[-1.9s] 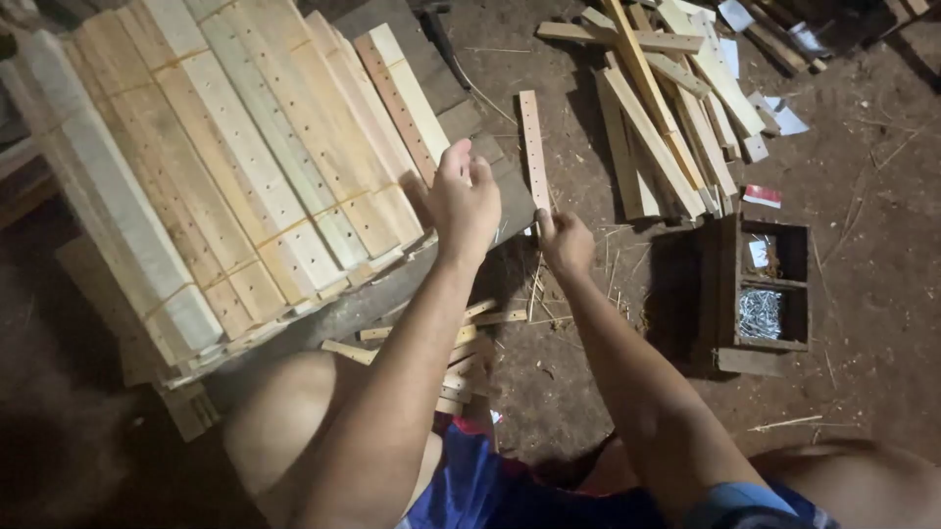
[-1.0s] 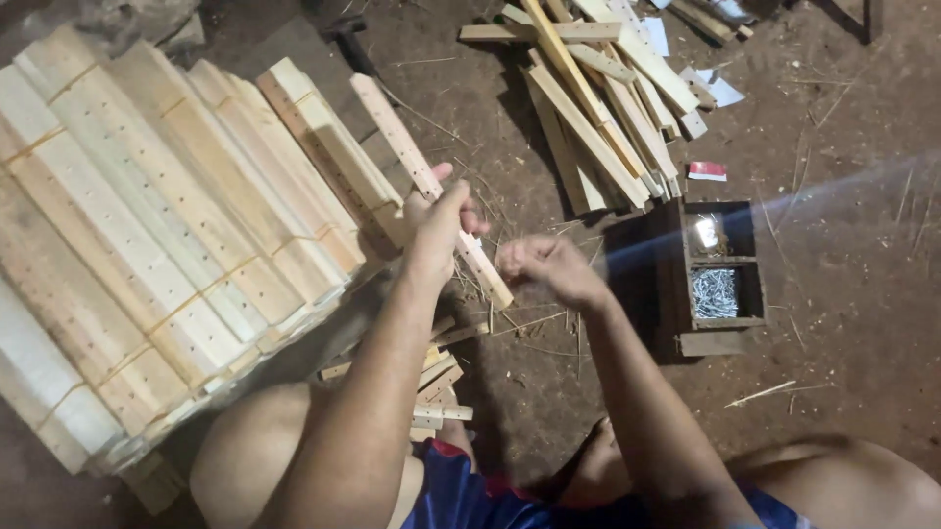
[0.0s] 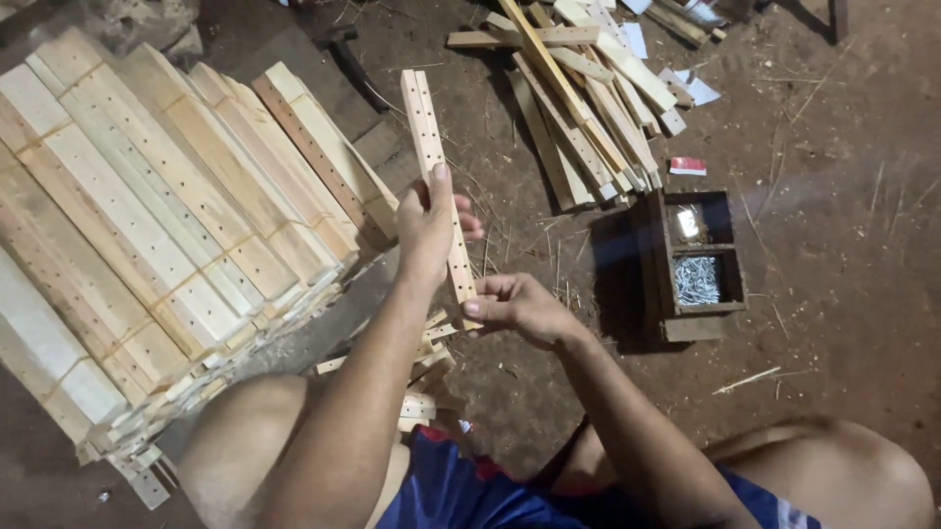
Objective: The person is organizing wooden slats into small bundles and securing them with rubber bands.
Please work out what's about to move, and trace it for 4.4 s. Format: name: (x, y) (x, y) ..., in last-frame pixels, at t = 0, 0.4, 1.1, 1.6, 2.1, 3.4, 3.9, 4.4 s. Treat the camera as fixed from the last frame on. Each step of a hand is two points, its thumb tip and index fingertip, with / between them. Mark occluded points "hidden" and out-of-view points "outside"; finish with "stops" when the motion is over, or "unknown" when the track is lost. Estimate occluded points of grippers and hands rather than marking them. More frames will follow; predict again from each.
bundle of drilled wooden slats: (443, 198) (434, 208) (452, 198) (460, 203) (471, 213) (475, 222) (515, 240) (491, 236)
pale drilled wooden slat: hidden hidden (619, 134) (605, 151) (497, 184) hidden hidden hidden
yellow drilled wooden slat: (547, 62) (547, 62) (547, 62) (547, 62) (547, 62) (590, 46) (557, 267) (509, 235)
left hand: (434, 167)/(447, 188) (427, 166)/(443, 197) (443, 152)/(461, 183) (467, 164)/(473, 189) (475, 181)/(476, 200) (495, 193)/(479, 206) (543, 216)/(523, 219) (508, 220)/(485, 212)
right hand: (470, 309)/(463, 297) (478, 343)/(463, 273) (619, 153)/(635, 149) (619, 202)/(614, 205) (525, 291)/(509, 273) (617, 73)/(632, 67) (573, 124)/(570, 144) (508, 325)/(513, 322)

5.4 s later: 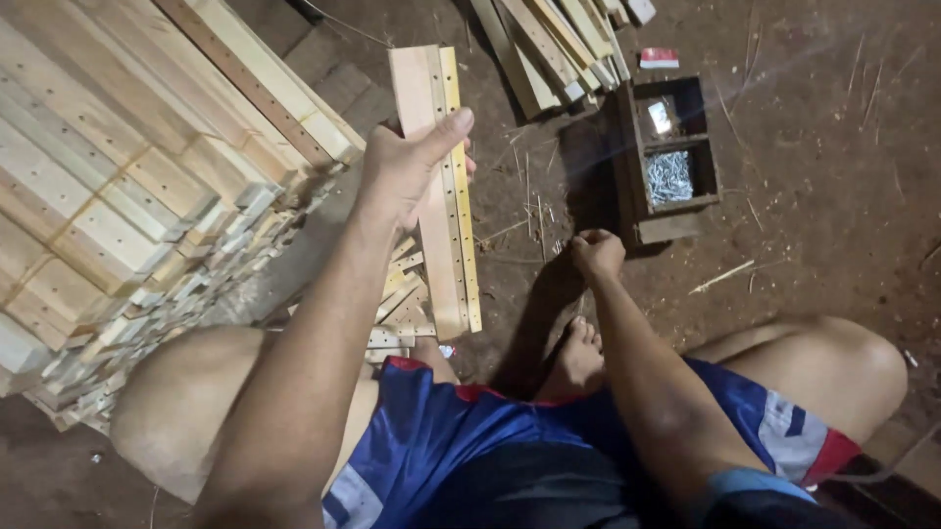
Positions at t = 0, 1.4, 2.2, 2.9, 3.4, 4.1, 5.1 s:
bundle of drilled wooden slats: (440, 191) (452, 198) (476, 207) (478, 219) (465, 219) (442, 196) (426, 198)
rubber band: (575, 242) (566, 209) (524, 182) (528, 181) (516, 171) (494, 176) (498, 143)
left hand: (465, 124)/(457, 132) (501, 139)/(467, 153) (517, 182)/(495, 161) (510, 190)/(499, 167) (525, 193)/(500, 162) (477, 176)/(462, 145) (453, 151)/(434, 140)
right hand: (579, 243)/(581, 241) (564, 204)/(560, 199) (542, 164)/(544, 170) (549, 159)/(540, 170) (528, 167)/(528, 181) (542, 170)/(544, 187) (573, 131)/(573, 150)

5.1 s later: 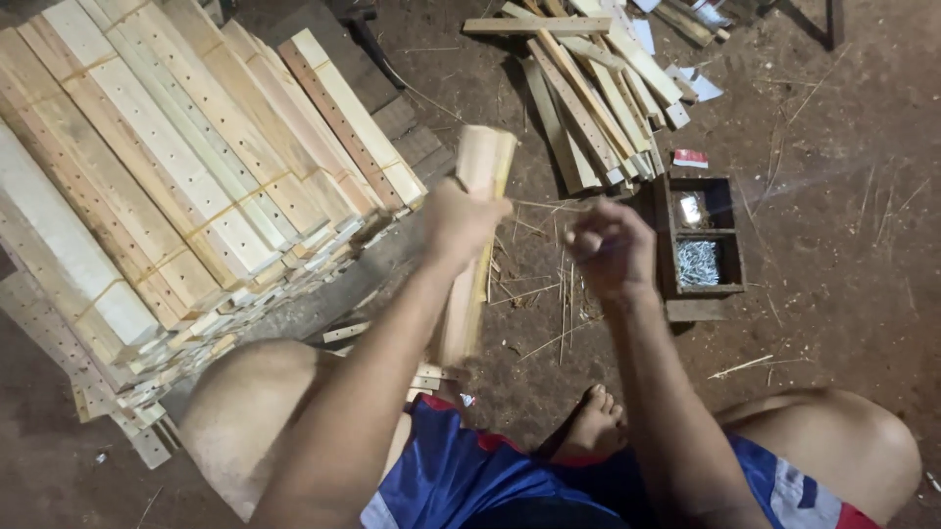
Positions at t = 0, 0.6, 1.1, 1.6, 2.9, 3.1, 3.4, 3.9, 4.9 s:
bundle of drilled wooden slats: (472, 245) (512, 289) (501, 265) (505, 272) (476, 268) (504, 231) (483, 217) (514, 180) (492, 240)
rubber band: (540, 206) (559, 236) (569, 219) (575, 225) (553, 208) (515, 193) (459, 171) (464, 227) (473, 332)
left hand: (502, 208)/(484, 198) (556, 261)/(549, 253) (545, 236)/(538, 207) (539, 258)/(536, 236) (532, 245)/(524, 249) (532, 244)/(528, 238) (516, 173)/(487, 170) (414, 135)/(403, 110) (537, 194)/(513, 224)
right hand: (604, 203)/(603, 219) (579, 210)/(572, 229) (608, 197)/(604, 219) (643, 179)/(621, 202) (568, 151)/(563, 190) (487, 231)/(493, 212) (490, 306)/(496, 234) (635, 201)/(616, 194) (592, 293)/(598, 288)

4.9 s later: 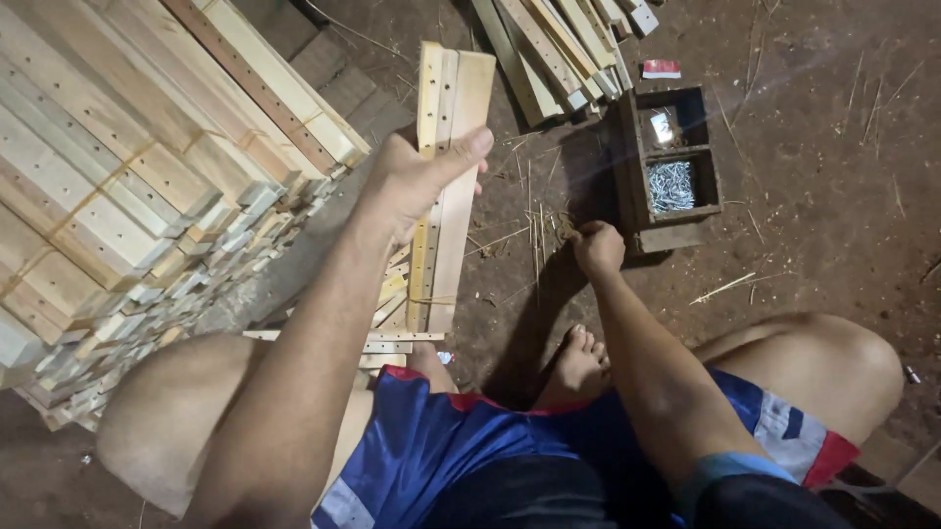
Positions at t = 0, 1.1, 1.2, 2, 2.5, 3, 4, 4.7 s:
bundle of drilled wooden slats: (444, 194) (439, 215) (443, 215) (467, 240) (473, 237) (452, 213) (439, 203) (406, 196)
rubber band: (432, 301) (400, 311) (404, 312) (430, 339) (432, 333) (434, 326) (469, 317) (499, 269)
rubber band: (572, 234) (571, 212) (557, 198) (536, 184) (553, 144) (536, 158) (417, 92) (339, 93)
left hand: (489, 135)/(468, 173) (488, 187)/(462, 185) (493, 183)/(464, 178) (530, 196)/(513, 193) (521, 256)/(504, 239) (503, 157)/(499, 153) (392, 66)/(448, 108) (280, 28)/(280, 25)
right hand: (574, 235)/(581, 229) (567, 214)/(568, 215) (552, 204)/(559, 204) (525, 188)/(532, 189) (588, 121)/(555, 128) (582, 148)/(576, 154) (451, 249)/(463, 278) (549, 212)/(494, 210)

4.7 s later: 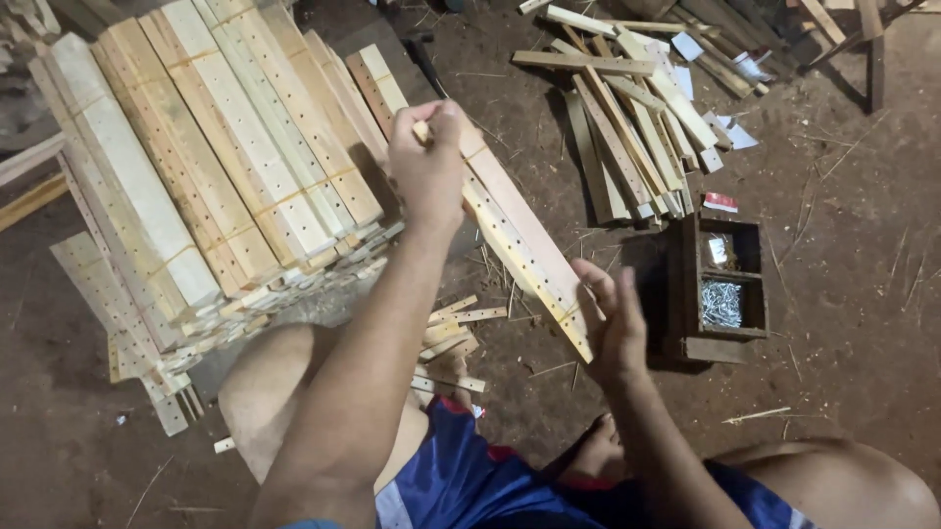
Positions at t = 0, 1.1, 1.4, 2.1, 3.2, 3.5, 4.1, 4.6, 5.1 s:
bundle of drilled wooden slats: (510, 240) (406, 116) stops
rubber band: (575, 312) (465, 205) (437, 178) stops
rubber band: (472, 156) (403, 94) (384, 76) stops
pair of pinkish drilled slats: hidden hidden (613, 116) (615, 116) (588, 102) (578, 104) (565, 88) (558, 76) (567, 79)
whitish drilled wooden slat: hidden hidden (610, 61) (610, 61) (610, 61) (610, 61) (610, 61) (596, 94) (555, 169)
left hand: (453, 107)/(449, 104) (485, 157)/(455, 148) (510, 157)/(489, 145) (574, 173)/(565, 170) (563, 145)/(563, 171) (563, 150)/(557, 175) (564, 158)/(543, 167) (557, 148)/(538, 161) (552, 136)/(541, 157)
right hand: (618, 276)/(566, 268) (458, 168)/(461, 160) (507, 181)/(510, 179) (620, 185)/(633, 195) (627, 96)/(643, 100) (630, 81)/(633, 92) (631, 145)/(636, 151) (597, 185)/(603, 184) (600, 203)/(615, 188)

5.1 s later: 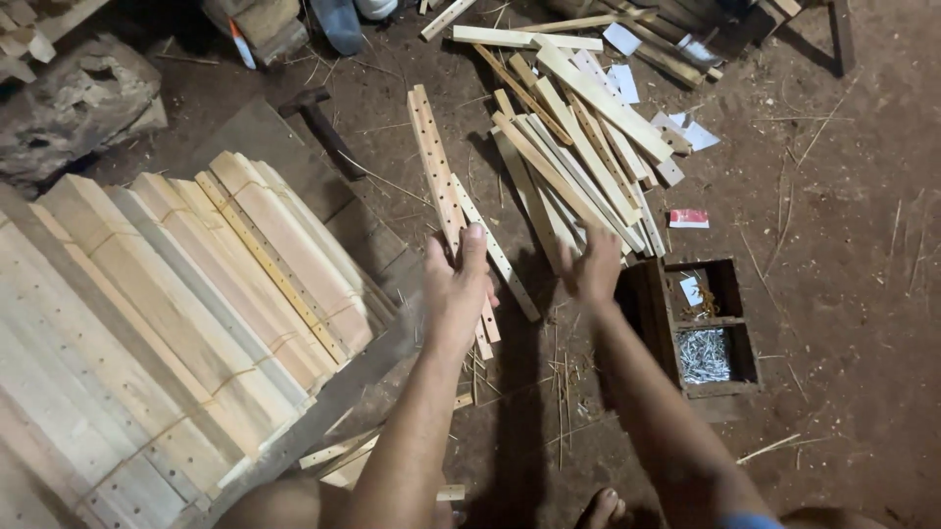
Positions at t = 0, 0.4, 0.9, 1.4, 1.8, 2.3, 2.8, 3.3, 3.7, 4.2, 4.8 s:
pair of pinkish drilled slats: (454, 220) (457, 230) (377, 285) (237, 419) (234, 462) outside outside hidden hidden hidden hidden
left hand: (474, 229)/(469, 245) (474, 231)/(472, 253) (441, 248)/(446, 257) (339, 328)/(378, 348) (318, 405)/(366, 397) outside/(74, 490) outside outside outside outside outside
right hand: (561, 243)/(576, 225) (559, 229)/(591, 205) (516, 230)/(534, 209) (395, 267)/(400, 239) (348, 294)/(348, 273) (248, 383)/(255, 358) outside outside outside outside outside

